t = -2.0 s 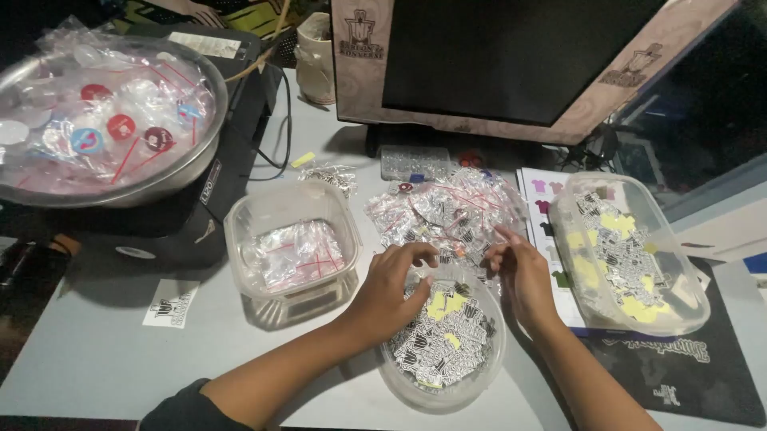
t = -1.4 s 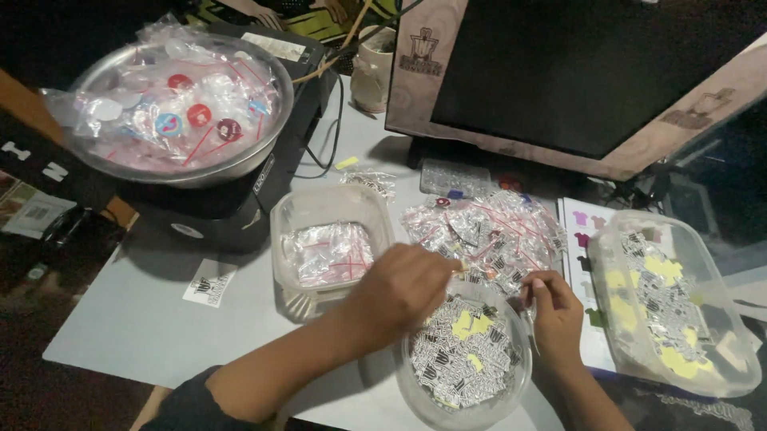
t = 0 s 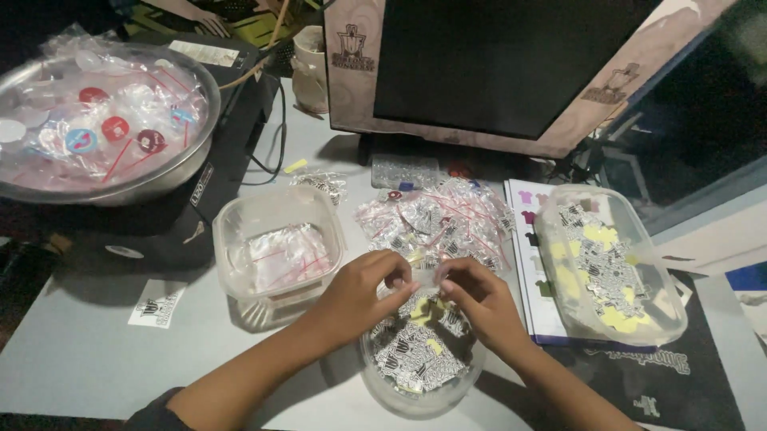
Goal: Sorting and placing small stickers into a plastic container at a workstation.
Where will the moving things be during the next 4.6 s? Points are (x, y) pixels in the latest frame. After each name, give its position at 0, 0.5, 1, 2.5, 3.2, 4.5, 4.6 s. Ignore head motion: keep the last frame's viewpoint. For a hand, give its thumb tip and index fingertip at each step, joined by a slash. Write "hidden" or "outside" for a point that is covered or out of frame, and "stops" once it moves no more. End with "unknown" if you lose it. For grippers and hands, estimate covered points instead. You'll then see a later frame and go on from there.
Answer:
left hand: (414, 289)/(406, 285) (411, 276)/(405, 256) (432, 308)/(432, 277) (430, 310)/(428, 276) (429, 307)/(426, 285) (423, 301)/(426, 269) (425, 306)/(428, 273)
right hand: (442, 286)/(436, 277) (444, 291)/(447, 287) (435, 302)/(438, 296) (435, 313)/(430, 302) (447, 304)/(438, 294) (451, 287)/(452, 274) (451, 287)/(451, 276)

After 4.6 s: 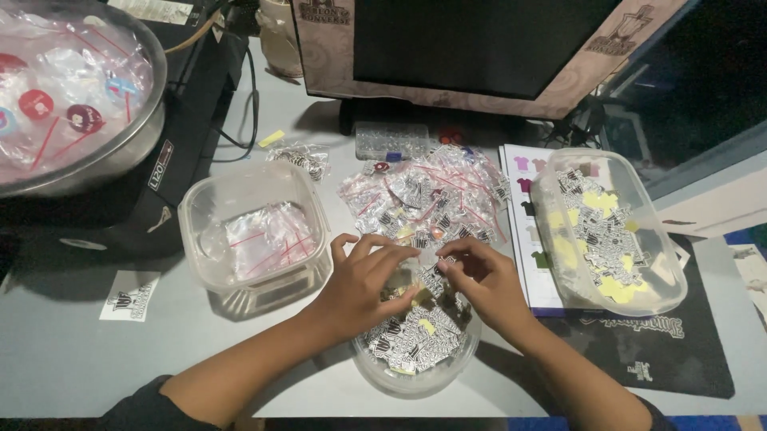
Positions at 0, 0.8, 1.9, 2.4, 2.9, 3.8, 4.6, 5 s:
small clear zip bag: (409, 272) (417, 292) (409, 268) (404, 269) (413, 274) (404, 259) (404, 259) (408, 269)
black-and-white logo sticker: (430, 261) (427, 288) hidden hidden hidden hidden hidden hidden
black-and-white logo sticker: hidden hidden hidden hidden hidden hidden (433, 278) (437, 262)
left hand: (414, 289)/(417, 254) (426, 304)/(429, 269) (411, 288)/(415, 249) (410, 289)/(413, 251) (414, 295)/(418, 258) (407, 279)/(410, 240) (406, 279)/(410, 238) (412, 288)/(413, 247)
right hand: (441, 268)/(441, 256) (434, 288)/(423, 263) (431, 277)/(434, 261) (474, 242)/(473, 219) (430, 278)/(442, 268) (426, 298)/(429, 290) (437, 279)/(444, 279) (454, 259)/(451, 242)

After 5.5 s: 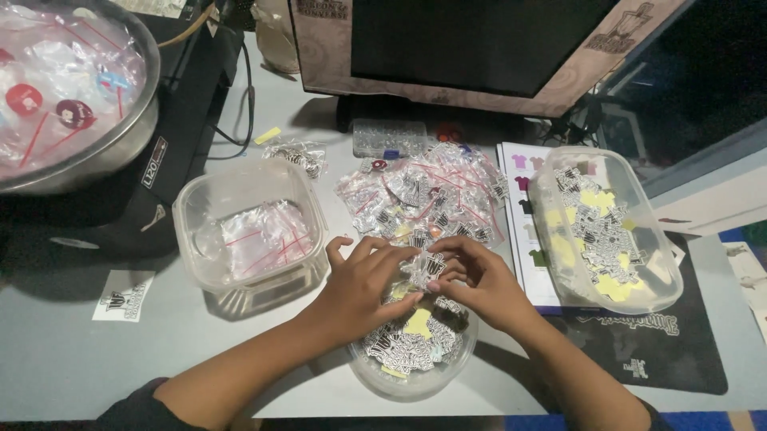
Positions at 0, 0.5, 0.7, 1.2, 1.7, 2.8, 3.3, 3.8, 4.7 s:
small clear zip bag: (410, 274) (420, 295) (426, 299) (420, 292) (420, 292) (402, 265) (400, 263) (400, 262) (408, 274)
left hand: (415, 294)/(416, 253) (431, 314)/(429, 277) (435, 316)/(433, 283) (432, 308)/(425, 272) (427, 308)/(425, 271) (415, 286)/(411, 241) (413, 285)/(410, 240) (412, 285)/(409, 238) (415, 296)/(419, 252)
right hand: (431, 289)/(431, 249) (430, 291)/(429, 289) (429, 300)/(436, 294) (428, 288)/(425, 286) (429, 290)/(418, 280) (428, 329)/(432, 318) (431, 303)/(427, 302) (420, 323)/(421, 298) (441, 276)/(443, 241)

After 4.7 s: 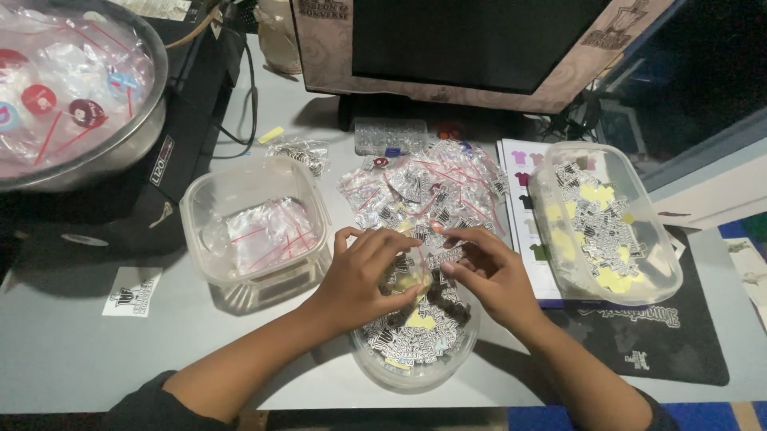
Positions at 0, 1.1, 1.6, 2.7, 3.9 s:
small clear zip bag: (410, 266) (422, 276) (428, 277) (428, 284) (429, 288)
black-and-white logo sticker: (442, 255) (431, 275) (432, 276) hidden hidden
left hand: (417, 287)/(421, 244) (421, 283)/(425, 257) (420, 285)/(429, 261) (425, 293)/(431, 265) (429, 303)/(432, 271)
right hand: (442, 268)/(443, 234) (432, 287)/(441, 276) (429, 287)/(429, 267) (435, 295)/(438, 282) (428, 284)/(434, 277)

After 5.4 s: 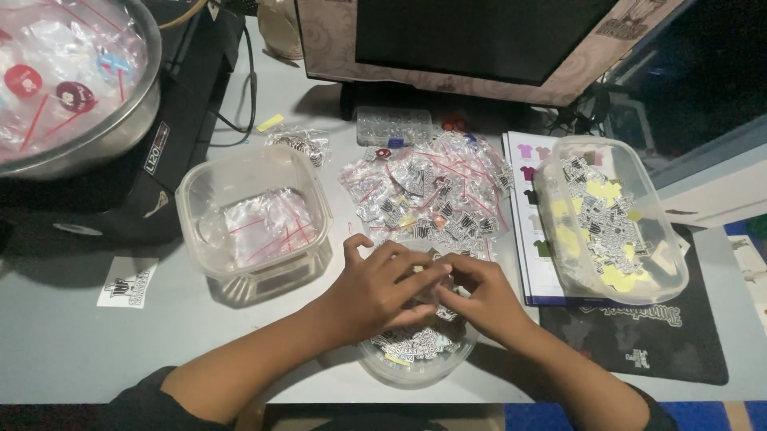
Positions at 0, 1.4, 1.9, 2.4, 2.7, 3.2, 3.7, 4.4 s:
small clear zip bag: (434, 289) (427, 268) (421, 255) (419, 275) (397, 244) (400, 247) (410, 256) (420, 268)
left hand: (435, 308)/(438, 270) (414, 274)/(417, 249) (402, 256)/(407, 227) (429, 296)/(427, 252) (413, 267)/(409, 221) (415, 269)/(411, 222) (419, 279)/(422, 230) (423, 283)/(424, 245)
right hand: (428, 291)/(425, 278) (443, 273)/(440, 263) (447, 261)/(446, 252) (441, 274)/(436, 257) (418, 301)/(414, 276) (427, 283)/(424, 278) (449, 256)/(448, 255) (433, 270)/(434, 270)

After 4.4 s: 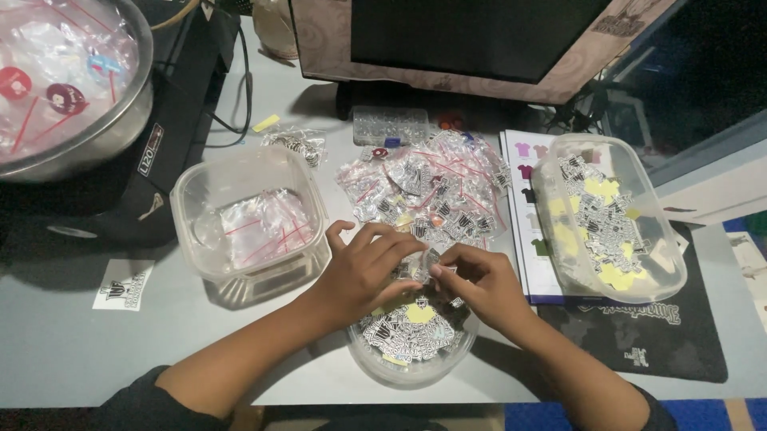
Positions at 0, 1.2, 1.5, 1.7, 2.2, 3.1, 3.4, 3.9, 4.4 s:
small clear zip bag: (417, 268) (422, 282) (426, 287) (428, 291) (424, 272) (424, 286) (421, 272) stops
black-and-white logo sticker: (428, 265) (427, 282) hidden hidden hidden hidden hidden hidden hidden
left hand: (420, 284)/(421, 245) (425, 300)/(431, 264) (428, 307)/(436, 269) (432, 309)/(440, 271) (417, 294)/(420, 237) (408, 274)/(406, 262) (407, 271)/(405, 234) (405, 268)/(401, 240) (407, 269)/(406, 244)
right hand: (430, 271)/(431, 270) (429, 279)/(423, 269) (427, 284)/(436, 276) (431, 287)/(437, 281) (434, 278)/(438, 270) (422, 300)/(424, 277) (432, 277)/(432, 274) (430, 281)/(429, 271) (431, 283)/(430, 272)

